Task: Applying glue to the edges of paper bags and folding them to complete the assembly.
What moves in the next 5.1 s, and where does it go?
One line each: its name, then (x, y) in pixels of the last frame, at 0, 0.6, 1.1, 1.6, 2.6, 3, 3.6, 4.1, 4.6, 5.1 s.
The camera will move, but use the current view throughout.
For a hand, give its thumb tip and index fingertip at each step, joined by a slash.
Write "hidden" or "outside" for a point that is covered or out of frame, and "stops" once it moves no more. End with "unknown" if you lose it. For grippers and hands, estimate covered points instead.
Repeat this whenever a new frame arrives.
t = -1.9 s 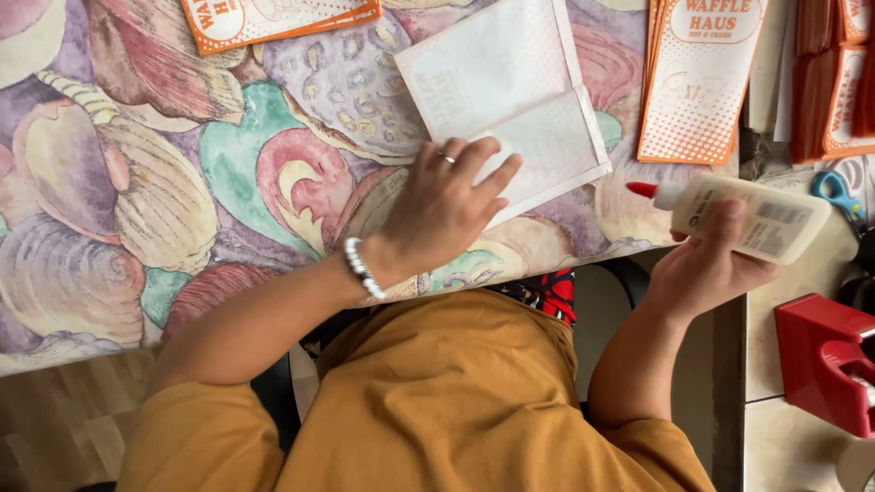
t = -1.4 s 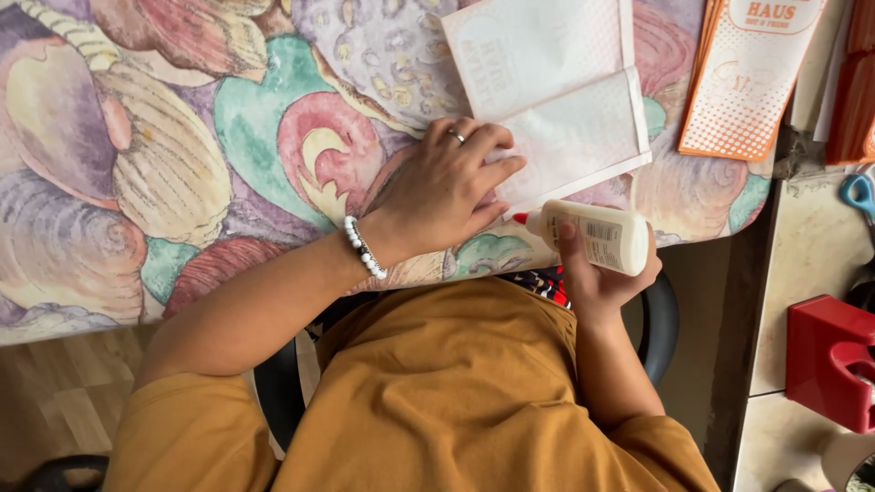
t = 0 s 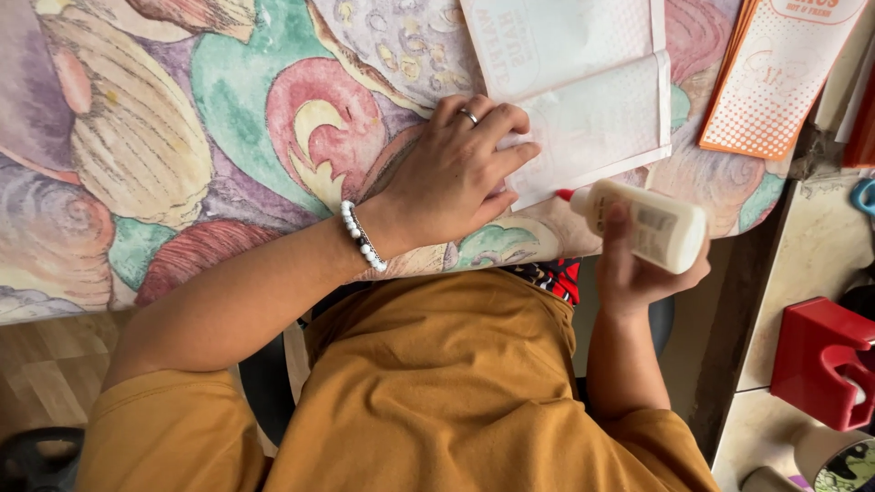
white glue bottle with red tip: (640, 223) (714, 197) (749, 190) (771, 186) (850, 219) (854, 228) stops
orange and white paper bag: (574, 85) (574, 85) (574, 85) (574, 85) (574, 68) (621, 142) (574, 132) (617, 154) (611, 205) (604, 215)
left hand: (514, 195)/(534, 150) (513, 194)/(532, 149) (512, 194)/(529, 147) (511, 196)/(529, 150) (498, 39)/outside (584, 271)/(621, 156) (573, 145)/(571, 68) (629, 177)/(639, 125) (652, 199)/(647, 174) (626, 203)/(624, 192)
right hand: (618, 212)/(694, 234) (702, 178)/(752, 196) (740, 168)/(790, 179) (758, 166)/(833, 185) (868, 199)/outside outside (692, 168)/(796, 149) (694, 171)/(817, 131) (681, 211)/outside (706, 204)/outside

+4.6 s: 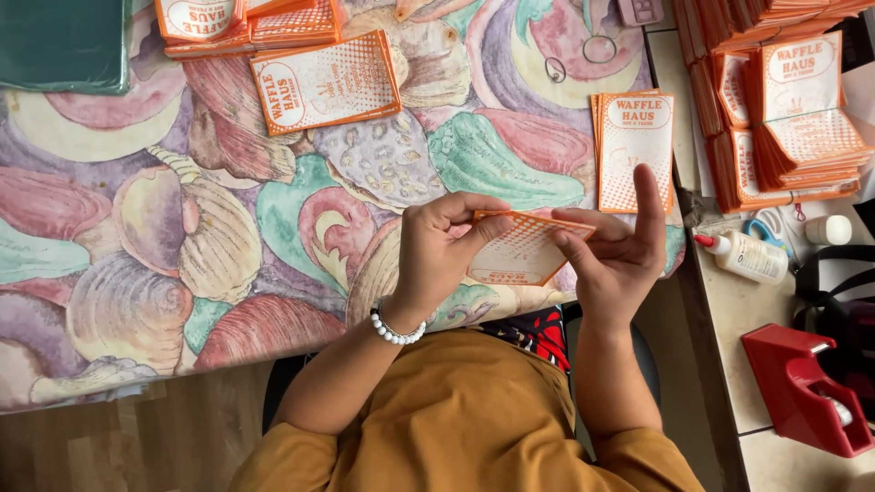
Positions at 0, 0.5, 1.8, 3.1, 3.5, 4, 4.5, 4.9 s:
orange and white paper bag: (526, 249) (521, 256) (507, 250) (527, 230) (515, 223) (503, 215) stops
left hand: (517, 223)/(510, 209) (498, 225)/(498, 220) (512, 231)/(502, 198) (451, 203)/(450, 196) (443, 191)/(438, 162) (473, 246)/(476, 204) stops
right hand: (552, 234)/(650, 169) (567, 228)/(662, 173) (518, 238)/(537, 153) (604, 204)/(645, 182) (577, 180)/(600, 166) (523, 204)/(521, 172) (520, 216)/(524, 184) (521, 216)/(524, 185)

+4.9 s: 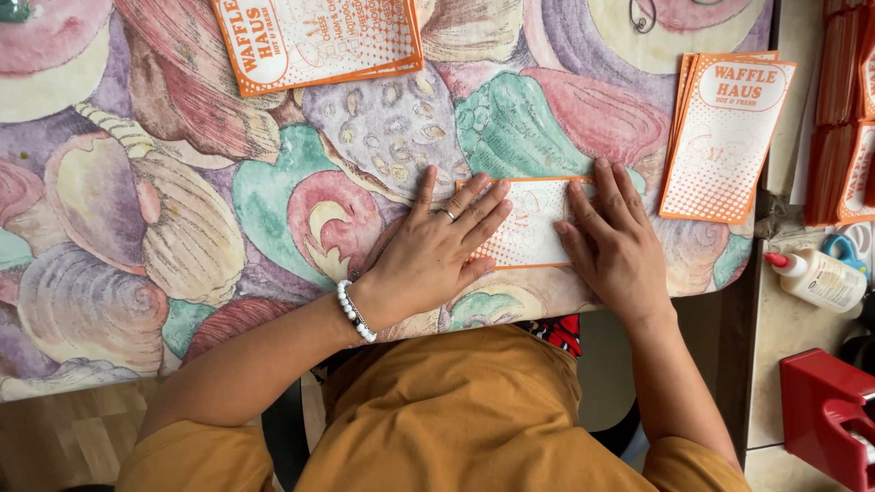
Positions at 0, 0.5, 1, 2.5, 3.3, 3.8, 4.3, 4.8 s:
orange and white paper bag: (533, 221) (533, 221) (533, 221) (577, 269) (728, 149) (754, 143) (662, 105) (667, 91)
small stack of orange and white paper bags: (725, 137) (725, 137) (725, 137) (725, 137) (725, 137) (757, 144) (668, 99) (676, 83)
left hand: (495, 261)/(510, 204) (492, 262)/(512, 202) (483, 263)/(491, 193) (542, 376)/(537, 304) (755, 171)/(690, 114) (712, 156)/(709, 130) (621, 142)/(631, 91) (613, 129)/(614, 107)
right hand: (562, 223)/(571, 185) (540, 221)/(538, 179) (602, 210)/(599, 178) (593, 308)/(664, 281) (727, 171)/(821, 141) (741, 176)/(853, 144) (631, 137)/(672, 85) (626, 139)/(666, 81)

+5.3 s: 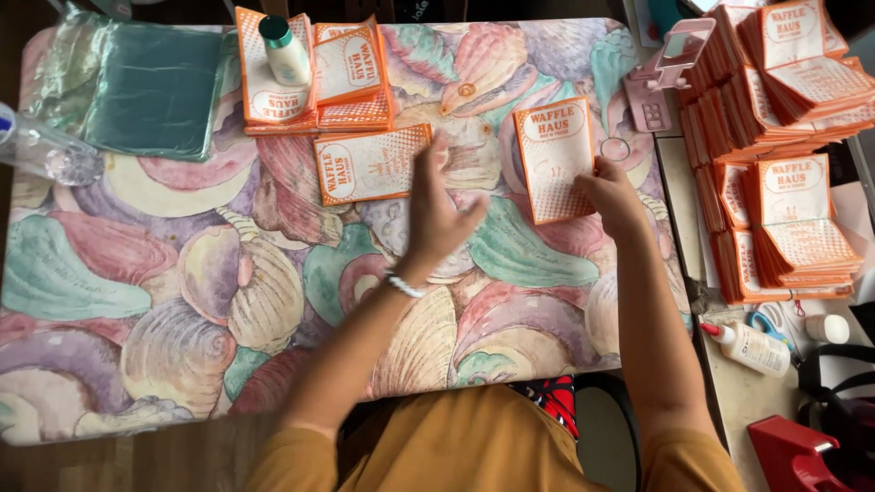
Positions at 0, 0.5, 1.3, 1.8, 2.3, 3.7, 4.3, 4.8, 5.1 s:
orange and white paper bag: (558, 161) (548, 159) (561, 131) (527, 161) stops
small stack of orange and white paper bags: (555, 161) (546, 161) (557, 128) (527, 162) stops
loose stack of Waffle Haus paper bags: (373, 164) (372, 167) (380, 184) stops
left hand: (481, 192)/(441, 130) (370, 229)/(351, 129) (530, 194)/(507, 167) (494, 151)/(476, 139) (519, 201)/(532, 98) (320, 166)/(324, 176) (335, 185)/(319, 174) (313, 194)/(302, 180) (299, 185)/(295, 169)
right hand: (579, 185)/(572, 168) (562, 178)/(573, 152) (538, 176)/(558, 146) (571, 165)/(592, 143) (621, 141)/(627, 118) (429, 168)/(427, 171) (410, 167)/(428, 133) (448, 143)/(446, 119) (467, 105)/(464, 115)

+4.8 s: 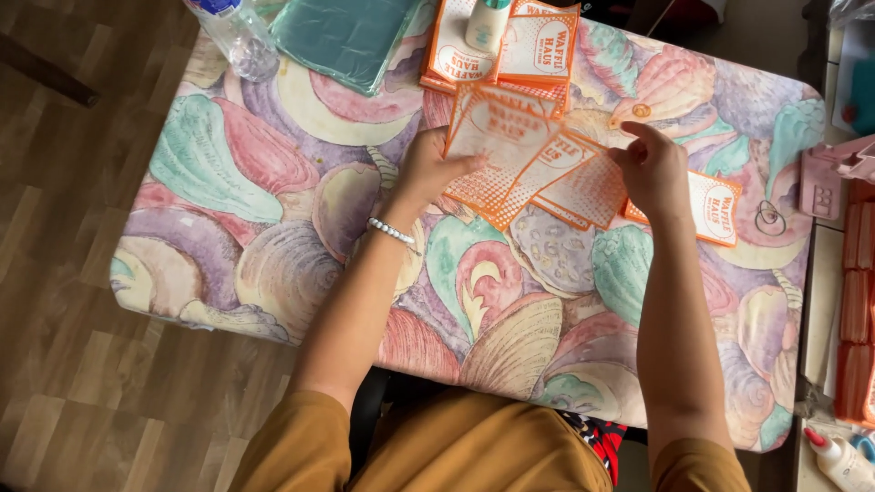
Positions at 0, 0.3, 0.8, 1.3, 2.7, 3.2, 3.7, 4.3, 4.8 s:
loose stack of Waffle Haus paper bags: (563, 178) (563, 178) (563, 178) (563, 178) (563, 178) (563, 178) (563, 178) (544, 171) (544, 166)
Waffle Haus paper bag with flavor list: hidden hidden hidden hidden (626, 302) (606, 318) (615, 329) (614, 320) (556, 275)
left hand: (487, 164)/(480, 147) (479, 150)/(479, 134) (484, 137)/(475, 113) (486, 145)/(479, 122) (606, 320)/(611, 294) (605, 353)/(568, 242) (566, 363)/(639, 282) (585, 230)/(600, 203) (531, 270)/(532, 247)
right hand: (612, 156)/(621, 132) (684, 128)/(672, 137) (576, 143)/(594, 125) (612, 151)/(614, 146) (610, 330)/(646, 298) (638, 336)/(643, 308) (635, 325)/(616, 290) (649, 329)/(637, 305) (565, 302)/(570, 278)

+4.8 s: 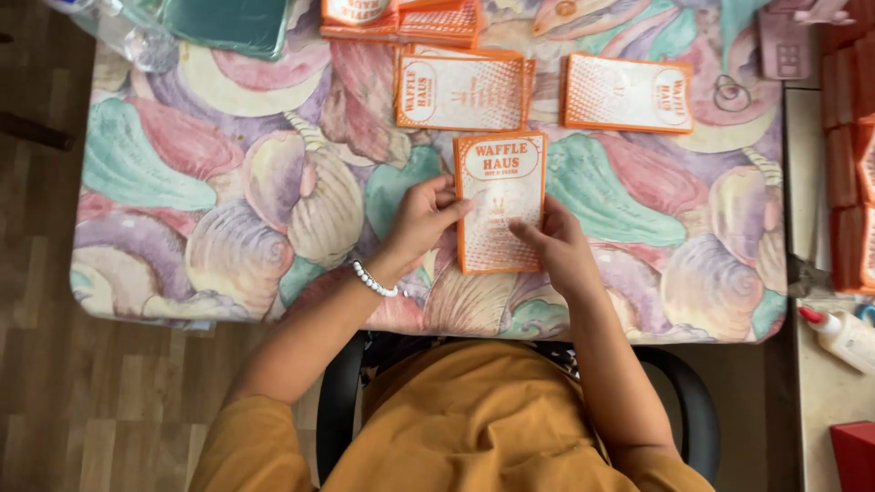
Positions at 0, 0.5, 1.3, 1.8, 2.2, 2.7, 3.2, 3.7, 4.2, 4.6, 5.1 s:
Waffle Haus paper bag with flavor list: hidden (429, 206) (403, 202) (400, 198) (400, 198) (400, 198) (400, 198) (400, 198) (397, 197) (405, 190) (407, 188)
Waffle Haus paper bag with flavor list: hidden hidden (498, 205) (489, 204) (489, 204) (489, 204) (489, 204) (489, 204) (484, 204) (488, 202) (482, 196)
Waffle Haus paper bag with flavor list: (500, 202) (572, 212) (597, 211) (600, 208) (678, 215) (681, 213) (681, 213) (716, 215) stops
left hand: (474, 203)/(474, 180) (408, 188)/(383, 136) (395, 221)/(388, 171) (468, 268)/(487, 224) (464, 264)/(484, 222) (473, 269)/(491, 218) (544, 253)/(569, 207) (537, 254)/(556, 205) (443, 276)/(457, 195) (453, 273)/(481, 205) (466, 264)/(478, 209)
right hand: (508, 225)/(511, 200) (586, 206)/(601, 200) (470, 229)/(481, 181) (536, 243)/(563, 187) (613, 243)/(639, 192) (536, 278)/(553, 186) (570, 276)/(598, 204) (658, 251)/(696, 208) (596, 234)/(631, 172) (592, 236)/(622, 175) (555, 257)/(572, 190)

